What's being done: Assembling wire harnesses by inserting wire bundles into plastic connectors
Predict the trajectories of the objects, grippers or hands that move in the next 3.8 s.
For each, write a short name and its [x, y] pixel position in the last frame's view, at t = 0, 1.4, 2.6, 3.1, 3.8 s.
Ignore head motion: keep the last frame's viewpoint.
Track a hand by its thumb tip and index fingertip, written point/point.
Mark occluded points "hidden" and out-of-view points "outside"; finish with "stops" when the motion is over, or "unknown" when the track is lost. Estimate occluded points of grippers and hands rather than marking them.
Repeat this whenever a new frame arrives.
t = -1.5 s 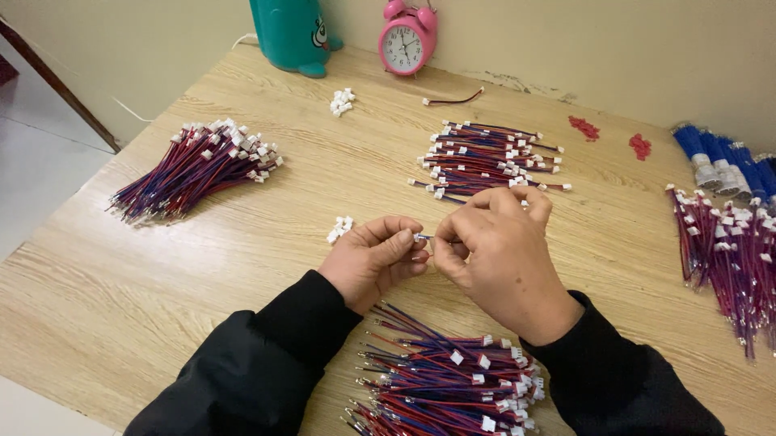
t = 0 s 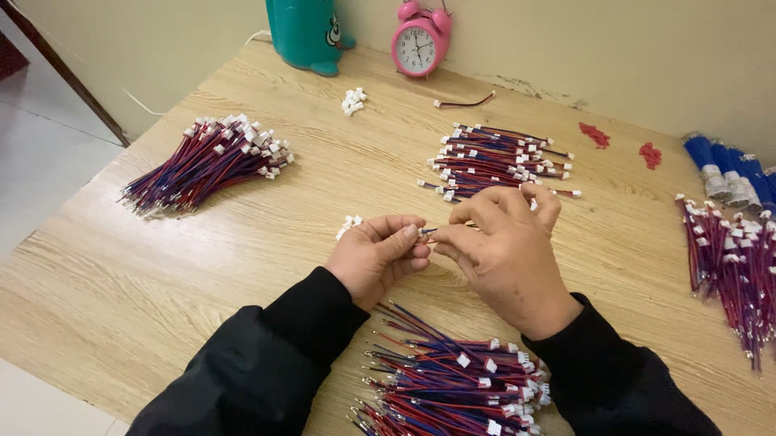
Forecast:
red and blue wire bundle: [433, 230] [436, 232] [441, 226] [497, 250] [497, 250]
small white plastic connector: [421, 231] [423, 234] [426, 226] [479, 213] [479, 213]
left hand: [416, 229]/[422, 224] [417, 232]/[423, 227] [420, 230]/[424, 218] [438, 258]/[443, 237] [440, 259]/[445, 242]
right hand: [429, 243]/[440, 238] [446, 235]/[449, 242] [443, 231]/[445, 229] [485, 301]/[482, 290] [459, 357]/[470, 339]

